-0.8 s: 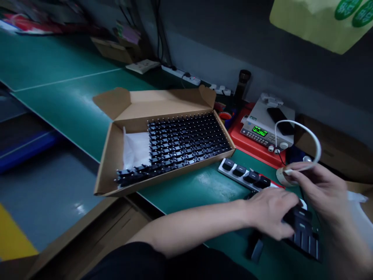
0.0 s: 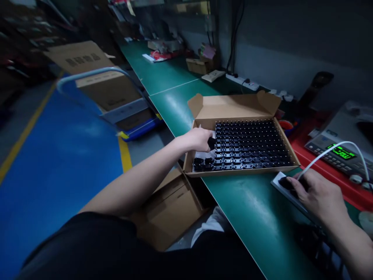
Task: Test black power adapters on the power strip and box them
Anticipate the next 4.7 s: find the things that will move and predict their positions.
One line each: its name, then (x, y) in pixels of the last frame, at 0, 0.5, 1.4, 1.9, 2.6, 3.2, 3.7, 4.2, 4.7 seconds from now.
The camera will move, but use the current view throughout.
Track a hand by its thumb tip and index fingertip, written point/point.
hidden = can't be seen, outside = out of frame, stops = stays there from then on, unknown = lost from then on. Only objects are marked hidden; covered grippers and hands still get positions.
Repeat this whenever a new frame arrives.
white test cable: (338, 144) (342, 144) (350, 141) (367, 147) (364, 146) (361, 143) (356, 140) (352, 140) (362, 144)
left hand: (208, 150)/(210, 142) (215, 161)/(212, 155) (287, 174)/(291, 161) (303, 183)/(304, 188) (300, 182)/(304, 187) (300, 180)/(303, 186) (299, 179)/(301, 183) (311, 191)/(314, 195) (314, 194)/(318, 198)
right hand: (290, 178)/(295, 180) (292, 178)/(294, 179) (321, 197)/(318, 182) outside outside outside outside outside outside/(364, 244)

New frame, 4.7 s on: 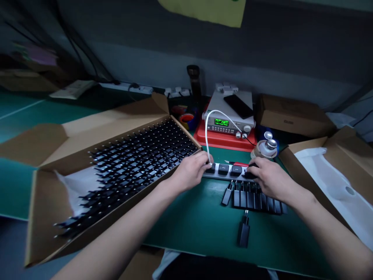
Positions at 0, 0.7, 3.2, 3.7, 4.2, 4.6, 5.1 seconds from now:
white test cable: (214, 111) (212, 111) hidden (220, 112) (217, 113) (251, 107) (224, 113)
pair of black power adapters: (209, 167) (200, 167) (72, 204) hidden hidden hidden hidden
pair of black power adapters: (231, 198) (231, 198) (231, 198) (231, 198) (231, 198) (234, 195) (207, 195)
left hand: (209, 163)/(213, 164) (194, 171)/(199, 166) (63, 202)/(84, 188) unknown
right hand: (256, 176)/(248, 173) (253, 177)/(247, 163) unknown

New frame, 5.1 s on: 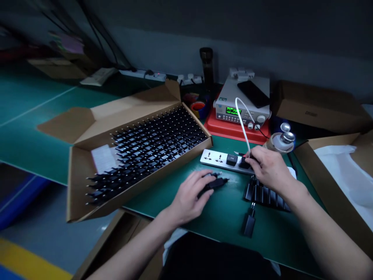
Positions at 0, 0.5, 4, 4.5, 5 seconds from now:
white test cable: (237, 100) (236, 101) (251, 107) (291, 100) (275, 110)
pair of black power adapters: (214, 184) (218, 158) (211, 156) stops
pair of black power adapters: (249, 224) (249, 224) (249, 224) (251, 218) (238, 191)
left hand: (210, 189)/(217, 179) (213, 159)/(222, 157) unknown
right hand: (249, 158)/(248, 161) (247, 159)/(248, 162) (259, 163)/(262, 164) (286, 160)/(286, 161) (279, 165)/(281, 167)

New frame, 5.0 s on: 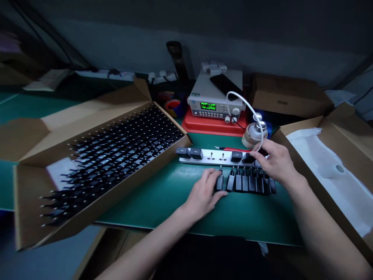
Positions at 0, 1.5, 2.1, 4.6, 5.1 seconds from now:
white test cable: (242, 99) (233, 112) (233, 114) (186, 93) (186, 93)
pair of black power adapters: (242, 157) (242, 157) (242, 157) (72, 179) hidden
pair of black power adapters: (219, 183) (219, 154) stops
left hand: (224, 192)/(221, 175) (201, 154)/(213, 151) (206, 159)/(221, 146) (32, 197)/(73, 173) (24, 185)/(68, 172)

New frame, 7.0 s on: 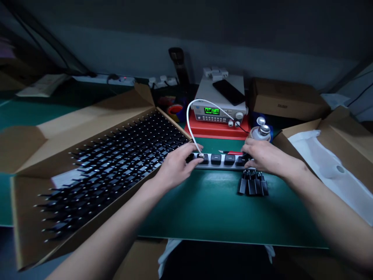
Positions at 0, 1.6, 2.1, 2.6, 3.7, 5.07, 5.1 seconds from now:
white test cable: (194, 102) hidden (208, 99) (212, 101) (201, 132) (233, 118) (232, 117)
pair of black power adapters: (196, 158) (43, 159) (67, 169) hidden hidden hidden hidden
pair of black power adapters: (244, 186) (244, 186) (244, 186) (244, 186) (191, 166) (202, 157) (202, 158)
left hand: (200, 158)/(201, 150) (51, 174)/(45, 141) (66, 172)/(70, 162) (155, 173)/(157, 160) (186, 175)/(197, 165) (199, 162)/(210, 145) (204, 162)/(213, 146)

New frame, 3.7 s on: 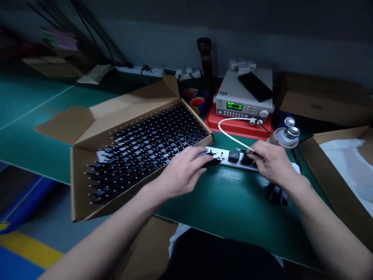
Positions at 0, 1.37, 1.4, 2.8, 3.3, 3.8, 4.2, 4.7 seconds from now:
white test cable: (221, 128) (258, 116) (258, 116) hidden hidden (314, 88) (269, 118) (241, 147)
pair of black power adapters: (240, 158) (240, 158) (240, 158) (85, 150) (91, 154) hidden hidden hidden
pair of black power adapters: (210, 161) (220, 154) (220, 155) (214, 153) stops
pair of black power adapters: (276, 194) (276, 194) (276, 194) (276, 194) (276, 194) (276, 194) (279, 187) (254, 195)
left hand: (205, 170)/(215, 161) (217, 158)/(229, 142) (221, 159)/(232, 143) (79, 159)/(83, 143) (81, 161)/(106, 150) (193, 174)/(202, 161) (287, 217)/(288, 187) (251, 202)/(261, 193)
right hand: (253, 154)/(250, 157) (267, 158)/(269, 159) (266, 158)/(269, 159) unknown

